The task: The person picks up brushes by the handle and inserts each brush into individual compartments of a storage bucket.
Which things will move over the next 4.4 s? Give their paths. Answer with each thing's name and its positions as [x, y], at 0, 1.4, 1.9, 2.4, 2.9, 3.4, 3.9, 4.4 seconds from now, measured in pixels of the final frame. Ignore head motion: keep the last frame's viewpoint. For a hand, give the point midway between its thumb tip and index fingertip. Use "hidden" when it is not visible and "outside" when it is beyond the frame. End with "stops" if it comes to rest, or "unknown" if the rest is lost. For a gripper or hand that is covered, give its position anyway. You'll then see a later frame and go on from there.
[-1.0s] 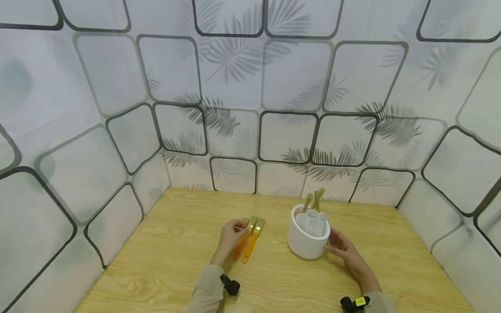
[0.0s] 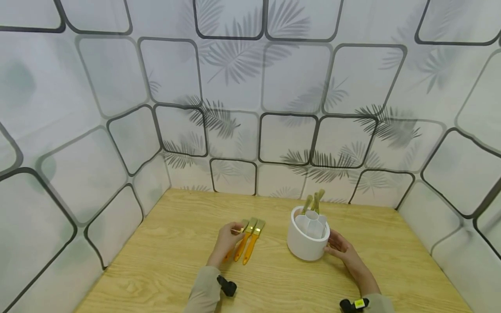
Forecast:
left hand: [244, 230] [239, 234] [238, 235] [238, 236] [237, 237] [236, 237] [235, 232] [235, 227]

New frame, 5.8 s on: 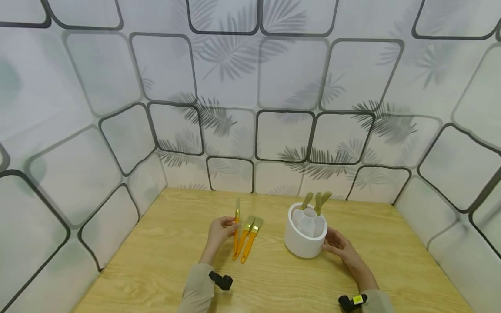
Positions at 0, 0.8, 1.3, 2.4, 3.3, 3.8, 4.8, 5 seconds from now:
orange-handled paintbrush: [236, 225] [247, 222] [251, 220] [260, 220] [265, 218] [267, 218] [275, 206] [276, 202]
left hand: [237, 221] [247, 221] [252, 220] [261, 217] [266, 216] [267, 215] [275, 204] [276, 201]

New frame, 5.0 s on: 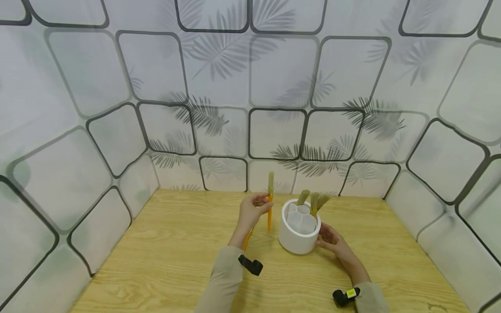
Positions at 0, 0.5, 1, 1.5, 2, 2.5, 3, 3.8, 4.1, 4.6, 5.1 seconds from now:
orange-handled paintbrush: [270, 200] [273, 194] [276, 191] [280, 187] [284, 186] [289, 189] [290, 191] [291, 195] [291, 196] [293, 202] [295, 199]
left hand: [270, 199] [273, 193] [275, 190] [279, 188] [282, 187] [288, 189] [289, 191] [289, 196] [289, 197] [287, 197] [284, 199]

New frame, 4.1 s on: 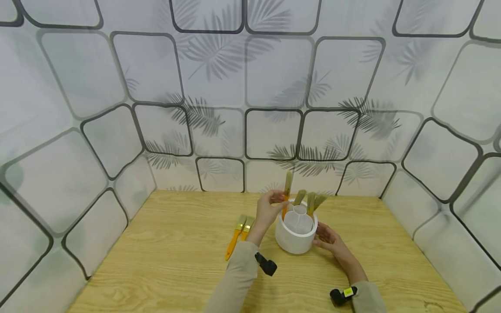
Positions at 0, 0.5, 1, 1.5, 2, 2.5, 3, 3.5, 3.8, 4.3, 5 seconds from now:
left hand: [285, 197] [284, 197] [281, 199] [278, 201] [273, 204] [271, 207] [266, 209] [260, 211] [256, 213] [252, 215] [249, 221]

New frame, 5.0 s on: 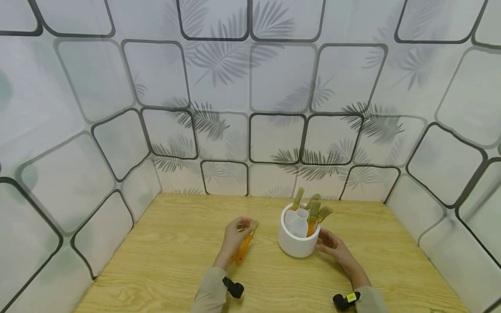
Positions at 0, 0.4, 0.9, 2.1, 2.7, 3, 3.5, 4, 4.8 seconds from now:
orange-handled paintbrush: [234, 256] [234, 256] [234, 256] [240, 236] [239, 235] [240, 235] [239, 234] stops
left hand: [252, 224] [250, 224] [247, 227] [242, 234] [240, 237] [239, 239] [238, 241] [238, 240] [237, 234]

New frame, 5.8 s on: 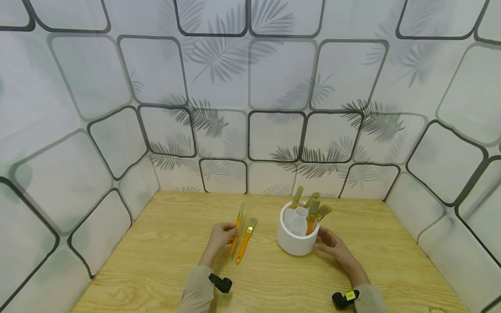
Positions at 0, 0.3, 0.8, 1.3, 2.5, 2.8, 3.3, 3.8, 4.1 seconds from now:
orange-handled paintbrush: [237, 229] [237, 227] [242, 226] [248, 222] [258, 214] [261, 213] [265, 210] [269, 208] [271, 206]
left hand: [238, 227] [238, 226] [242, 226] [248, 225] [259, 216] [261, 215] [265, 213] [270, 212] [271, 210]

